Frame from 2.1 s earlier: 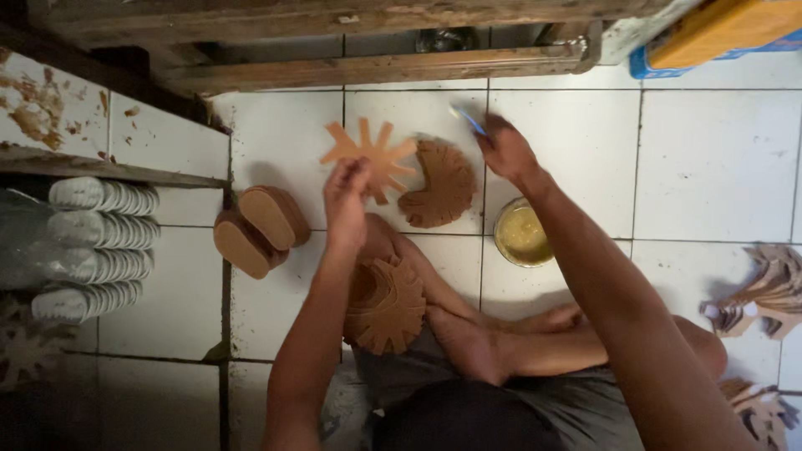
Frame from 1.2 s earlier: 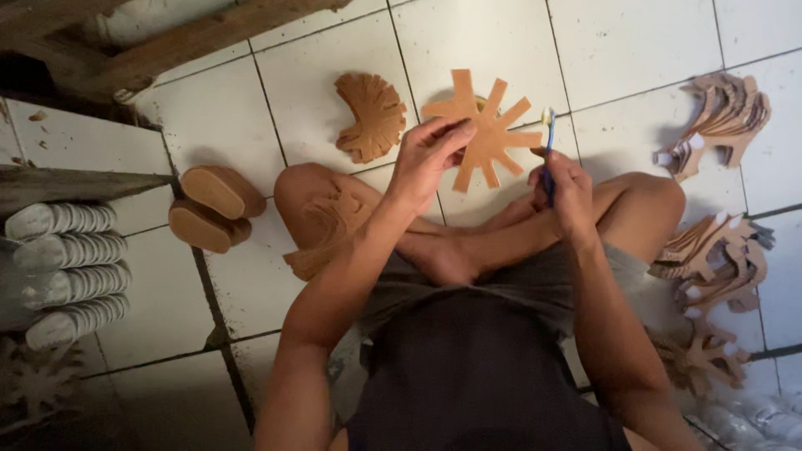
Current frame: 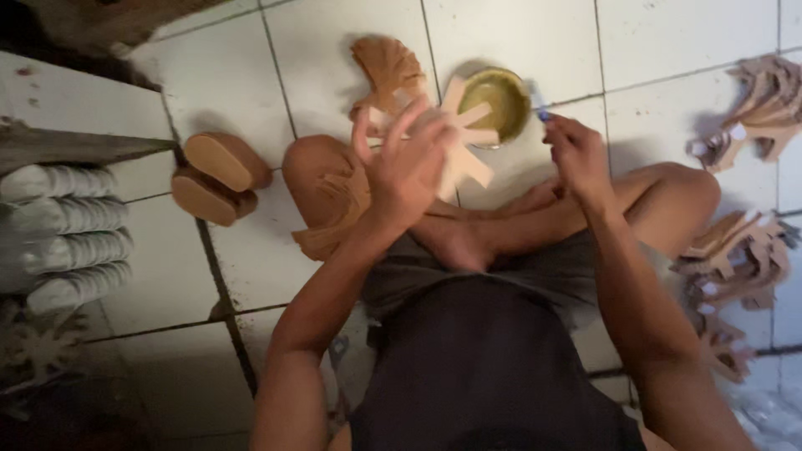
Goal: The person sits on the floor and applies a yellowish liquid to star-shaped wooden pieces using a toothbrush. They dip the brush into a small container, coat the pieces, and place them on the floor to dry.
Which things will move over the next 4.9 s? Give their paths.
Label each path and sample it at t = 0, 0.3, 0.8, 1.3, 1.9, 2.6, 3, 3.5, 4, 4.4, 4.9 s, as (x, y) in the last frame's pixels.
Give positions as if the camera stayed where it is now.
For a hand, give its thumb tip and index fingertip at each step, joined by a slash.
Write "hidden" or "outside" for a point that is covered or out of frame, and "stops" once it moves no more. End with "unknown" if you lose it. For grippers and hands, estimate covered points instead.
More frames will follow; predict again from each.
blue toothbrush: (543, 113) (497, 103) (646, 103) (588, 156) (590, 165) (581, 169) (577, 168) (589, 109) (523, 119) (650, 158) (593, 153)
tan star-shaped cutout: (449, 140) (421, 139) (395, 151) (486, 204) (485, 209) (472, 189) (475, 195) (379, 131) (379, 155) (475, 156) (462, 177)
left hand: (441, 140)/(447, 131) (418, 147)/(414, 138) (390, 144)/(389, 132) (492, 182)/(502, 148) (495, 188)/(509, 149) (482, 181)/(494, 153) (485, 188)/(498, 160) (406, 155)/(416, 140) (405, 172)/(403, 157) (502, 181)/(506, 137) (498, 204)/(504, 154)
right hand: (550, 120)/(544, 120) (507, 110)/(504, 103) (658, 111)/(653, 105) (602, 178)/(604, 153) (602, 188)/(605, 164) (603, 189)/(599, 170) (595, 180)/(592, 158) (601, 135)/(597, 119) (545, 130)/(546, 125) (666, 172)/(661, 156) (605, 169)/(604, 152)

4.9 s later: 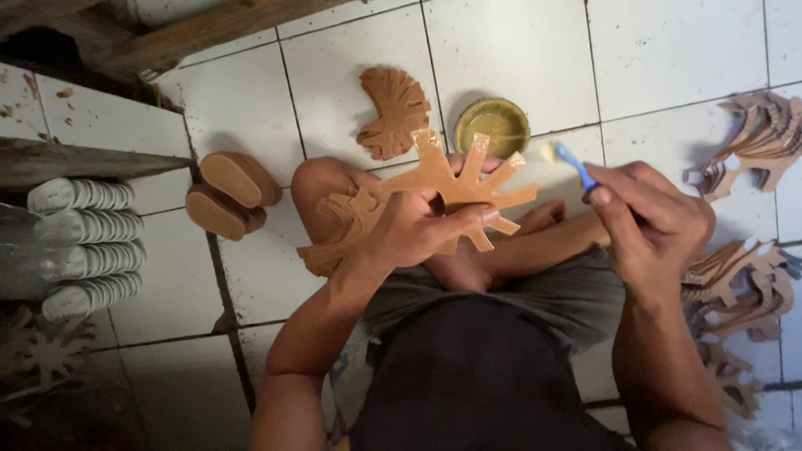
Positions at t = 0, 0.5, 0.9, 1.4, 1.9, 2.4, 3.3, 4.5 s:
blue toothbrush: (578, 168) (595, 183) (584, 171) (564, 135) (514, 146) (610, 168) (615, 144) (579, 160)
tan star-shaped cutout: (456, 188) (447, 177) (451, 180) (453, 183) (404, 161) (478, 143) (482, 149) (468, 133)
left hand: (489, 213)/(495, 168) (482, 189)/(469, 142) (486, 190)/(480, 139) (481, 197)/(476, 143) (430, 173)/(425, 140) (509, 159)/(520, 140) (514, 172)/(516, 153) (501, 155)/(513, 149)
right hand: (589, 183)/(588, 167) (612, 195)/(607, 172) (591, 193)/(589, 172) (580, 167)/(579, 145) (540, 162)/(532, 149) (622, 202)/(625, 178) (577, 162)/(576, 154) (590, 197)/(591, 173)

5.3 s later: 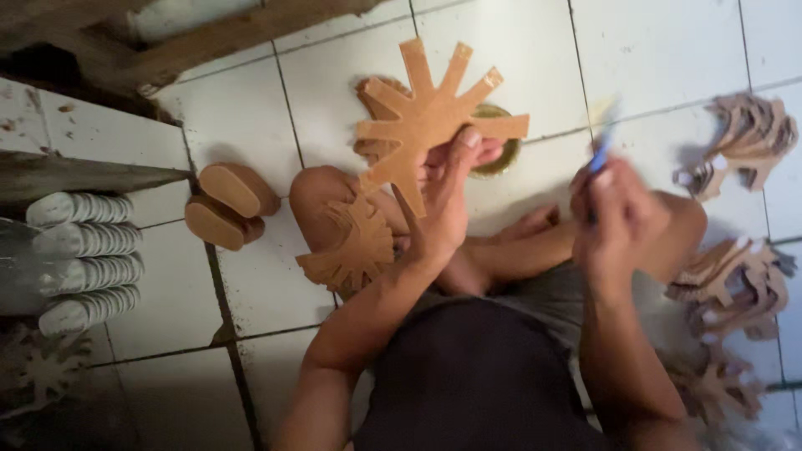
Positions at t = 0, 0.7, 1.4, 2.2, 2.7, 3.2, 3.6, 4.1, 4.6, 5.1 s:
blue toothbrush: (601, 150) (556, 162) (728, 143) (698, 148) (692, 145) (689, 143) (688, 141) (677, 131) (513, 135) (507, 146)
tan star-shaped cutout: (432, 118) (441, 120) (572, 91) outside outside outside outside outside stops
left hand: (470, 139)/(481, 127) (479, 136)/(490, 129) (557, 106)/(560, 105) (696, 25)/outside (719, 9)/outside (726, 6)/outside outside (576, 115)/(581, 89) (368, 239)/(341, 209) (394, 108)/(367, 110)
right hand: (599, 173)/(594, 147) (569, 188)/(568, 167) (722, 157)/(715, 146) (695, 165)/(696, 156) (689, 161)/(690, 152) (688, 159)/(689, 152) (688, 158)/(686, 152) (677, 151)/(679, 138) (529, 149)/(525, 140) (531, 164)/(528, 158)

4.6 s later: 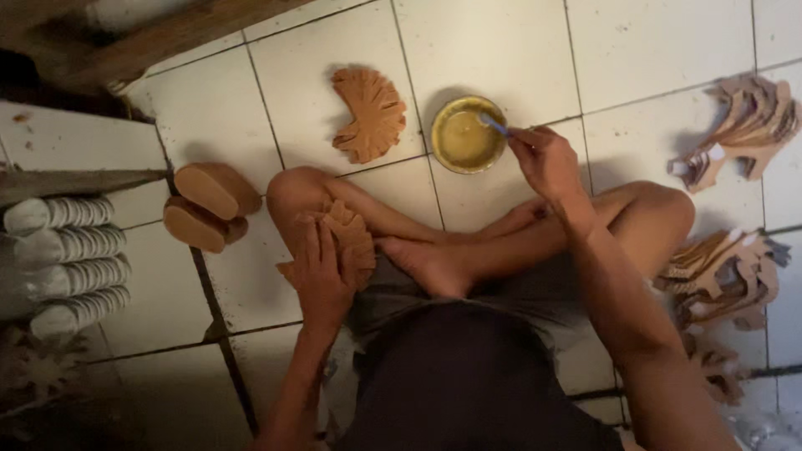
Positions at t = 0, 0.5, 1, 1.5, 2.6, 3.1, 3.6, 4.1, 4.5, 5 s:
blue toothbrush: (500, 128) (494, 138) (724, 110) (537, 151) (596, 139) (538, 186) (602, 144) (534, 188) (545, 208) (540, 205)
tan star-shaped cutout: (373, 113) (369, 99) (375, 96) (433, 139) (461, 212) (464, 224) (463, 218) (453, 223) (449, 223) (439, 205)
left hand: (350, 244)/(320, 215) (374, 101)/(346, 103) (373, 107)/(361, 102) (422, 139)/(430, 130) (447, 222)/(454, 171) (457, 225)/(475, 182) (459, 229)/(469, 196) (447, 232)/(467, 194) (446, 229)/(465, 194) (442, 218)/(455, 178)
right hand: (516, 142)/(512, 133) (519, 157)/(517, 150) (722, 159)/(714, 149) (552, 179)/(547, 157) (605, 167)/(603, 144) (557, 208)/(556, 182) (606, 177)/(601, 154) (552, 216)/(545, 195) (557, 220)/(553, 198) (561, 222)/(556, 205)

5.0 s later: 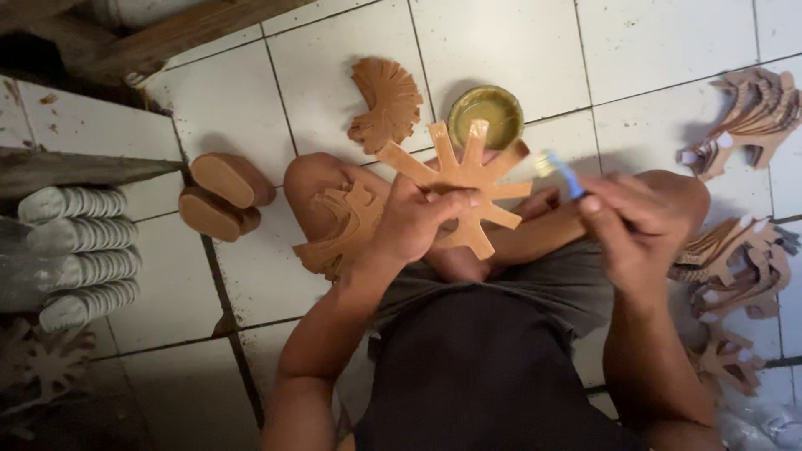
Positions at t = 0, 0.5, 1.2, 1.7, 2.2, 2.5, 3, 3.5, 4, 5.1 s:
blue toothbrush: (569, 179) (564, 180) (510, 138) (601, 171) (579, 148) (627, 159) (562, 164) (593, 161) (549, 151) (721, 133)
tan star-shaped cutout: (464, 188) (461, 195) (407, 167) (482, 153) (483, 164) (458, 146) (465, 144) (476, 144) (441, 124) (598, 48)
left hand: (470, 196)/(482, 158) (470, 203)/(488, 162) (425, 182)/(423, 163) (500, 173)/(499, 151) (491, 186)/(495, 170) (474, 160)/(482, 144) (483, 157)/(491, 127) (497, 165)/(502, 145) (481, 139)/(489, 113) (574, 70)/(570, 62)
right hand: (590, 196)/(585, 179) (578, 196)/(571, 177) (530, 155)/(530, 148) (616, 194)/(617, 176) (603, 174)/(599, 160) (638, 173)/(627, 184) (580, 189)/(575, 173) (567, 177)/(562, 165) (566, 181)/(563, 159) (717, 150)/(717, 142)

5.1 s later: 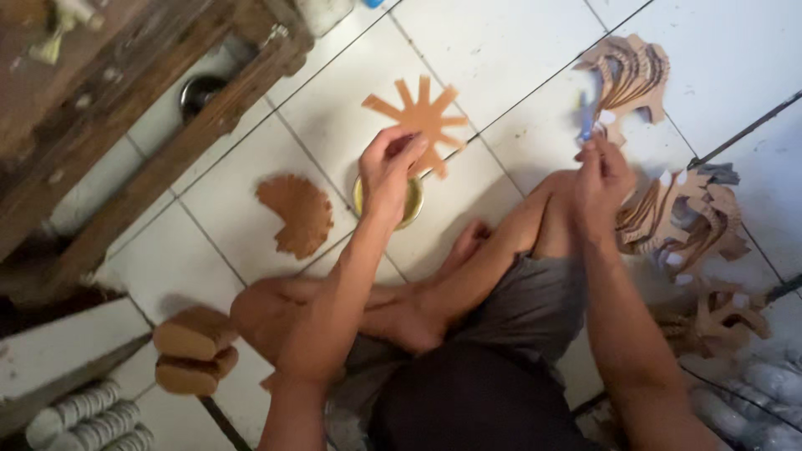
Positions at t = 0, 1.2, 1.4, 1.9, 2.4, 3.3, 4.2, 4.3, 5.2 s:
blue toothbrush: (586, 125) (568, 131) (565, 135) (564, 134) (568, 115) (400, 191) (453, 194) (425, 201) (373, 284)
tan star-shaped cutout: (422, 121) outside outside outside outside stops
tan star-shaped cutout: hidden hidden hidden hidden hidden (295, 347) (302, 336) (301, 336) (336, 345)
left hand: (420, 138)/(417, 129) outside outside outside outside/(494, 1) (310, 356)/(280, 348) (311, 360)/(292, 350) (312, 363)/(295, 353) (328, 338)/(323, 342)
right hand: (590, 142)/(588, 132) (574, 146)/(576, 133) (571, 150)/(573, 138) (568, 150)/(573, 138) (573, 132)/(573, 121) (409, 196)/(407, 192) (472, 207)/(459, 194) (449, 215)/(435, 199) (396, 295)/(376, 277)

